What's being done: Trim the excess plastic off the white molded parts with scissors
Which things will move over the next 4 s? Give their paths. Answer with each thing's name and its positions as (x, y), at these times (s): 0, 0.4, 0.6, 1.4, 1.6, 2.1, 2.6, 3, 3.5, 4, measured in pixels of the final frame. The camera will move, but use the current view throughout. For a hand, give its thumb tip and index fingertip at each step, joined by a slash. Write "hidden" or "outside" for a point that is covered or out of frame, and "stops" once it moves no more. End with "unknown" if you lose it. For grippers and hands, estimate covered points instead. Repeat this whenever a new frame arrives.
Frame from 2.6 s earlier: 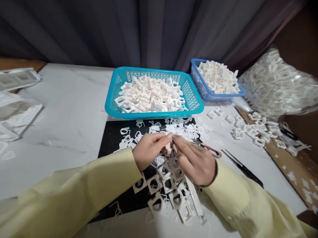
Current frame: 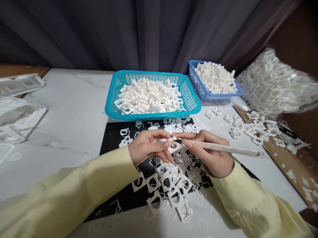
white molded plastic part: (174, 145) (172, 147) (171, 147) (170, 145) (170, 145) (166, 141) (169, 140) (171, 145) stops
craft knife with long white wrapped handle: (219, 147) (216, 147) (214, 147) (224, 161) (221, 177) (204, 186) (218, 166) (218, 167) (219, 180) (203, 189)
left hand: (176, 145)/(172, 141) (172, 143)/(167, 146) (171, 144)/(165, 148) (171, 141)/(165, 145) (171, 141)/(169, 146) (167, 138)/(163, 141) (169, 137)/(164, 140) (172, 145)/(166, 145) (172, 146)/(167, 146) (174, 148)/(167, 148)
right hand: (185, 142)/(199, 152) (184, 143)/(197, 152) (182, 145)/(194, 152) (187, 148)/(192, 157) (187, 154)/(186, 161) (179, 159)/(183, 168) (186, 146)/(187, 157) (183, 152)/(187, 160) (184, 153)/(190, 165) (180, 153)/(184, 166)

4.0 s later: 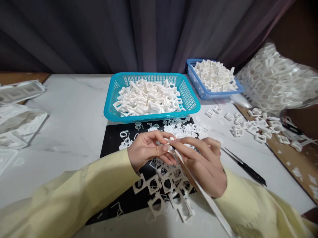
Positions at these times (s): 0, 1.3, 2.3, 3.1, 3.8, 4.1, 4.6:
white molded plastic part: (170, 145) (172, 150) (173, 156) (173, 155) (171, 151) (171, 148) (170, 145)
craft knife with long white wrapped handle: (203, 191) (223, 172) (231, 180) (232, 173) (281, 151) (220, 160) (248, 159)
pink thread snip scissors: hidden hidden hidden hidden (206, 147) (201, 145) (210, 127)
left hand: (173, 149)/(165, 150) (171, 154)/(167, 150) (172, 153)/(172, 154) (173, 150)/(171, 154) (170, 148)/(169, 152) (169, 145)/(168, 147) (169, 143)/(165, 146)
right hand: (179, 154)/(184, 168) (187, 157)/(188, 165) (189, 160)/(188, 169) (188, 157)/(185, 165) (244, 126)/(237, 102) (203, 151)/(202, 144) (218, 133)/(207, 121)

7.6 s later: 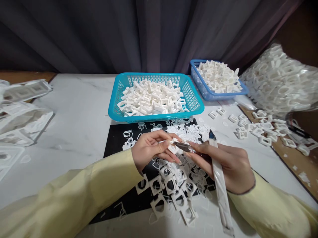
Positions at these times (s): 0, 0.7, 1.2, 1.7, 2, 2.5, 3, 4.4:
white molded plastic part: (173, 146) (173, 146) (173, 146) (173, 146) (174, 147) (178, 147) (180, 144) (175, 136)
craft knife with long white wrapped handle: (219, 180) (216, 180) (218, 181) (216, 181) (220, 184) (228, 186) (220, 187) (209, 167)
pink thread snip scissors: (189, 148) (188, 148) (189, 148) (189, 148) (189, 149) (196, 150) (196, 151) hidden
left hand: (174, 143)/(171, 145) (174, 144)/(171, 145) (175, 143)/(172, 145) (174, 143)/(171, 145) (175, 143)/(172, 144) (177, 146)/(177, 144) (178, 145)/(177, 145) (171, 135)/(175, 136)
right hand: (192, 154)/(190, 148) (193, 153)/(189, 148) (193, 154)/(190, 147) (191, 154)/(190, 148) (192, 155)/(191, 148) (197, 157)/(196, 150) (201, 162)/(200, 147) (188, 147)/(190, 148)

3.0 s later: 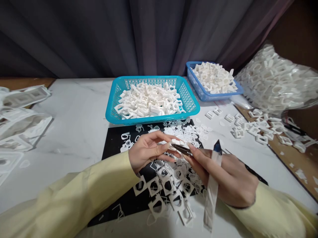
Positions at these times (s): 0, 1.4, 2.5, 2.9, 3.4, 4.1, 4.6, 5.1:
white molded plastic part: (174, 145) (170, 137) (174, 154) (172, 157) (175, 148) (170, 153) (169, 154) (169, 155)
craft knife with long white wrapped handle: (213, 185) (205, 167) (219, 172) (208, 167) (264, 141) hidden hidden (266, 134)
left hand: (173, 146)/(171, 146) (167, 136)/(171, 138) (174, 154)/(171, 152) (172, 160)/(167, 159) (173, 147)/(176, 146) (163, 146)/(175, 140) (163, 146)/(174, 142) (162, 148)/(175, 143)
right hand: (195, 162)/(193, 147) (184, 148)/(186, 149) (181, 152)/(182, 166) (175, 151)/(178, 168) (203, 129)/(201, 126) (179, 143)/(206, 156) (177, 145)/(200, 158) (176, 143)/(197, 158)

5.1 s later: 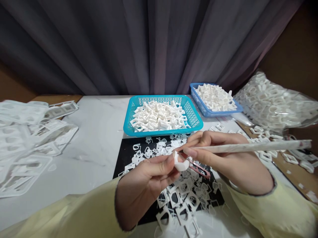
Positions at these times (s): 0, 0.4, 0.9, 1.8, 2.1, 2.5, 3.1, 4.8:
white molded plastic part: (181, 162) (181, 162) (180, 162) (180, 165) (184, 169) (183, 166) (183, 168) hidden
craft knife with long white wrapped handle: (243, 147) (246, 150) (246, 153) (246, 176) (237, 189) (255, 147) (251, 151) hidden
left hand: (176, 156)/(185, 153) (177, 156)/(186, 152) (176, 156)/(185, 153) (179, 157)/(183, 161) (180, 160)/(187, 167) (182, 160)/(191, 164) (182, 161)/(188, 169) (154, 175)/(148, 187)
right hand: (188, 152)/(203, 163) (188, 154)/(203, 165) (189, 153)/(204, 167) (188, 159)/(197, 172) (190, 154)/(189, 165) (193, 151)/(209, 164) (188, 158)/(206, 168) unknown

